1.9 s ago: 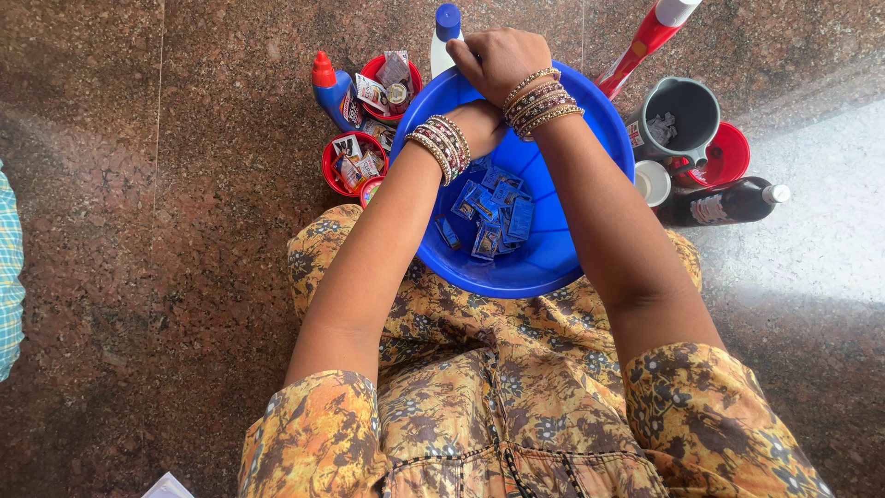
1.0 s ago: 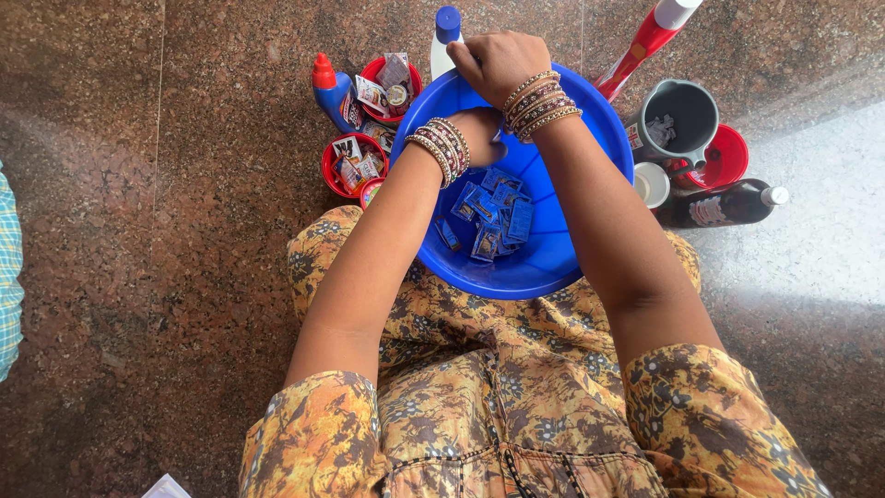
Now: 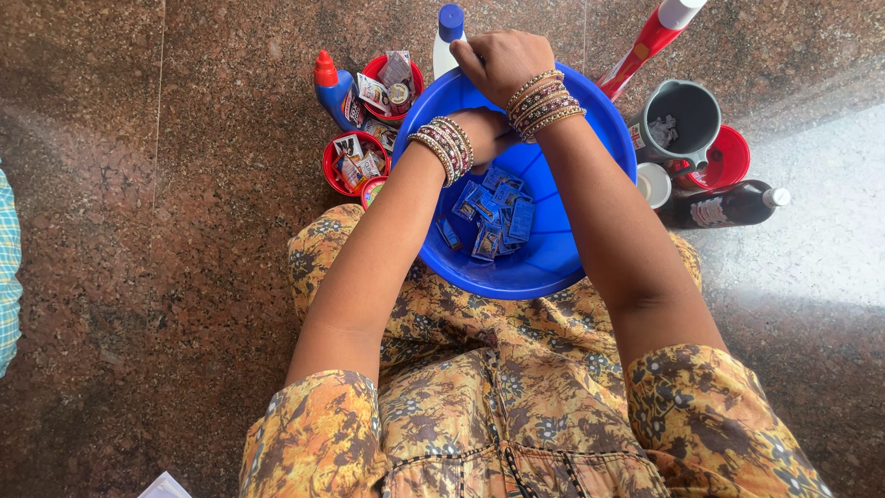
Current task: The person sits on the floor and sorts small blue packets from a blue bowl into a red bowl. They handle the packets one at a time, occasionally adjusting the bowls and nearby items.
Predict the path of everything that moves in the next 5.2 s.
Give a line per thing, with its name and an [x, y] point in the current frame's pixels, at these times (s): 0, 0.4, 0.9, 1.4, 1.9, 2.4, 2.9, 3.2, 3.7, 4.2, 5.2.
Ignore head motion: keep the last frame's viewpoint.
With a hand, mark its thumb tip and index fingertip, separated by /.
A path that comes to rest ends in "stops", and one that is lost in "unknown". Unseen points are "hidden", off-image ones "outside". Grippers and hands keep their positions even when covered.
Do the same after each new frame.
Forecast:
left hand: [518, 137]/[499, 149] [503, 136]/[501, 137] [511, 134]/[501, 148] [508, 136]/[500, 140] [506, 130]/[494, 141] [498, 132]/[502, 136] [514, 131]/[510, 150] [519, 130]/[516, 140] [322, 107]/[336, 103] [354, 121]/[358, 113] [434, 137]/[460, 105]
right hand: [455, 46]/[473, 60] [457, 47]/[475, 61] [453, 51]/[467, 51] [485, 102]/[491, 105] [486, 98]/[487, 99] [483, 101]/[484, 103] [480, 89]/[475, 89] [466, 68]/[470, 56] [474, 59]/[480, 53] [471, 55]/[478, 52] [482, 157]/[478, 152]

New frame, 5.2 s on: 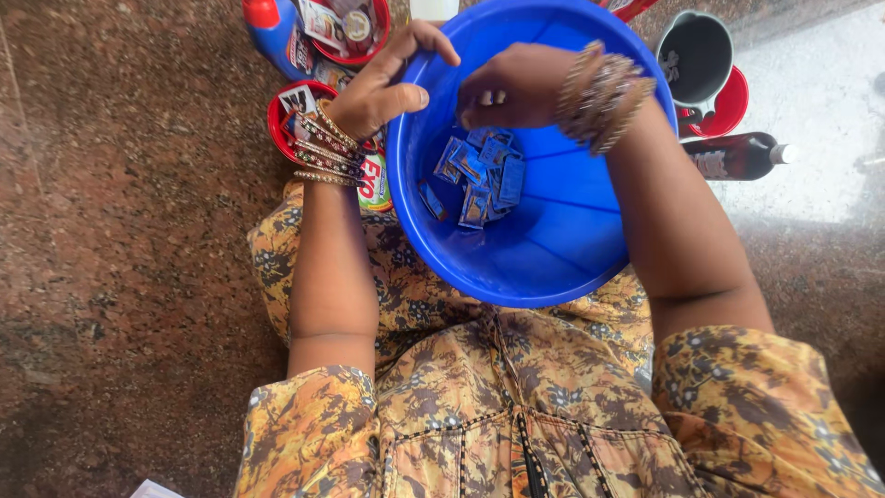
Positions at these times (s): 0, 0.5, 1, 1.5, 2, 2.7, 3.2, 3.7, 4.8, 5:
blue plastic bucket: [531, 152] [523, 158] [525, 159] [523, 157] [523, 158] [534, 164] [536, 164] [530, 161] [504, 140] [502, 137]
left hand: [420, 105]/[446, 64] [416, 116]/[440, 73] [417, 116]/[441, 73] [412, 116]/[434, 73] [417, 122]/[442, 77] [420, 119]/[443, 76] [416, 117]/[438, 69] [413, 114]/[434, 69] [394, 74]/[416, 33] [391, 73]/[414, 32]
right hand: [471, 124]/[464, 118] [476, 204]/[463, 191] [476, 162]/[465, 150] [469, 164]/[467, 162] [482, 194]/[481, 189] [471, 149]/[464, 135] [434, 149]/[455, 119] [465, 124]/[452, 111] [465, 85]/[455, 79] [457, 72]/[464, 70]

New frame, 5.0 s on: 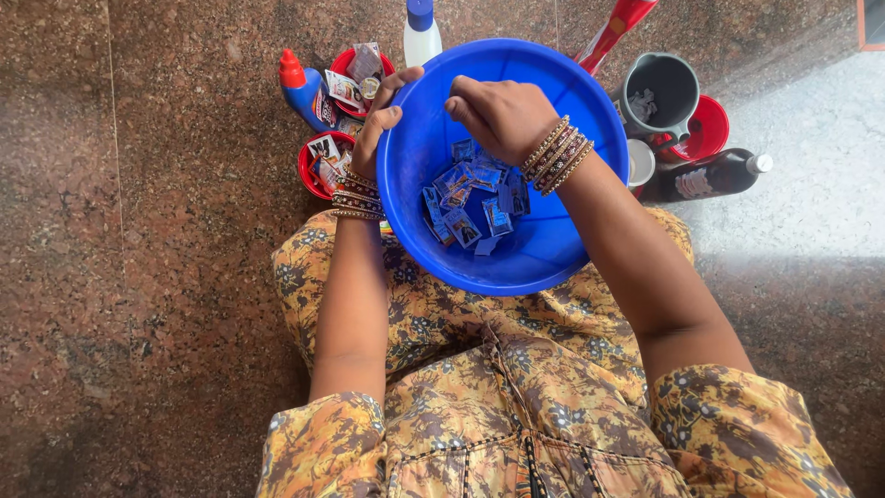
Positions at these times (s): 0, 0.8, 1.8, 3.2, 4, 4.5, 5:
left hand: [394, 113]/[417, 74] [393, 116]/[415, 73] [391, 118]/[413, 74] [391, 122]/[413, 79] [399, 117]/[417, 80] [442, 124]/[448, 101] [452, 136]/[442, 124]
right hand: [454, 109]/[463, 107] [459, 126]/[447, 125] [462, 132]/[446, 125] [455, 134]/[460, 126] [462, 130]/[457, 125] [465, 128]/[454, 125] [458, 122]/[455, 116]

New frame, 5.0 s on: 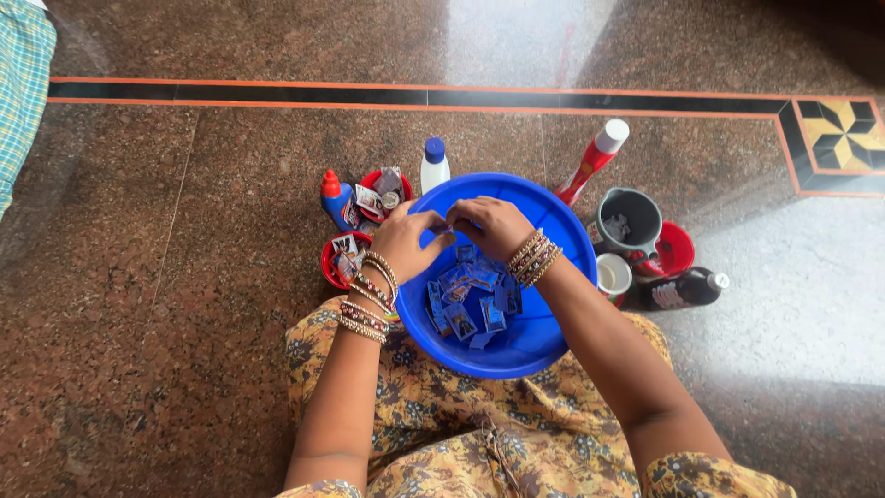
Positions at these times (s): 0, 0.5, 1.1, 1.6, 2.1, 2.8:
left hand: [449, 238]/[442, 228] [439, 234]/[437, 228] [443, 233]/[441, 236] [448, 236]/[437, 231] [383, 201]/[397, 201] [343, 230]/[349, 221]
right hand: [455, 228]/[453, 223] [454, 235]/[449, 229] [453, 234]/[452, 229] [457, 228]/[456, 221] [476, 212]/[481, 159] [479, 211]/[481, 163]

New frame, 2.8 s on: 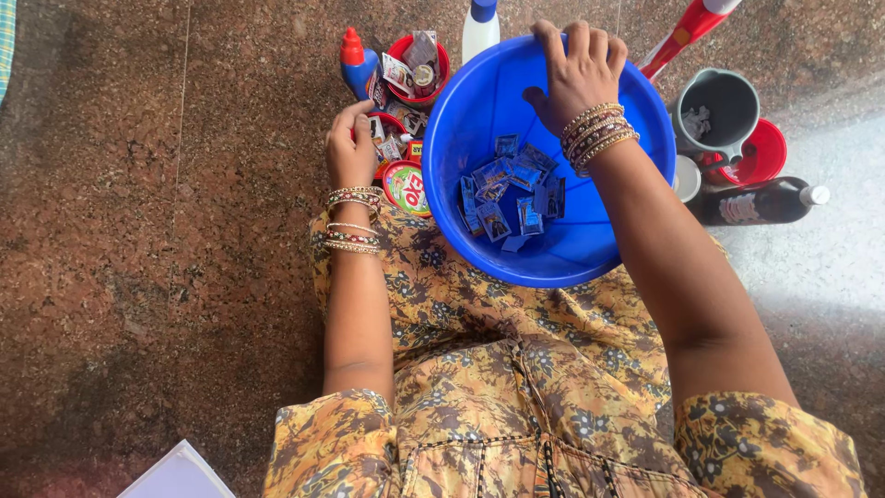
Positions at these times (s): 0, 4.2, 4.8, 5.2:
left hand: [363, 113]/[370, 102] [533, 231]/[516, 228] [536, 231]/[518, 225] [599, 186]/[576, 176]

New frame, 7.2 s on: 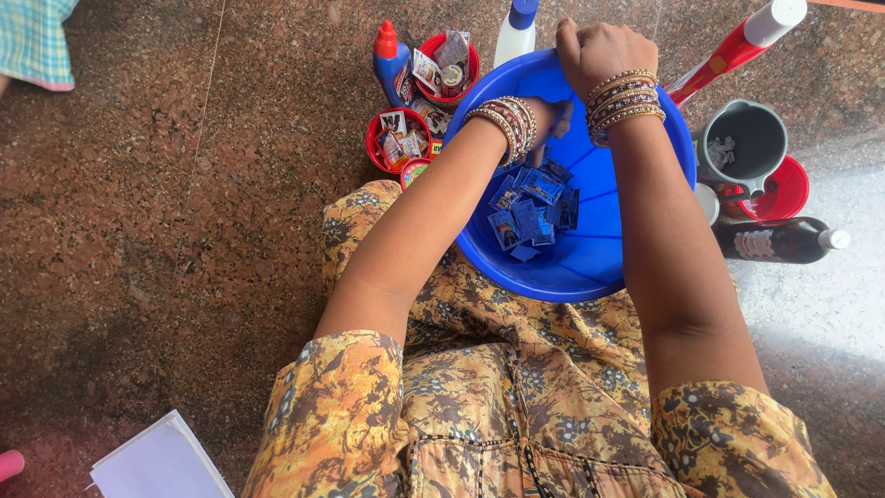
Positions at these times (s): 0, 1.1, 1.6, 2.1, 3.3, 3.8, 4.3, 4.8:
blue plastic bucket: [568, 176] [568, 177] [559, 174] [550, 171] stops
small silvery packet: [561, 120] [561, 129] [558, 129] [559, 123] [556, 140] [553, 136] [556, 135] [557, 147]
left hand: [564, 118]/[554, 136] [561, 129]/[563, 132] [554, 129]/[558, 116] [560, 112]/[564, 104] [551, 130]/[550, 120] [563, 111]/[554, 106] [554, 110]/[550, 93] [558, 124]/[546, 112]

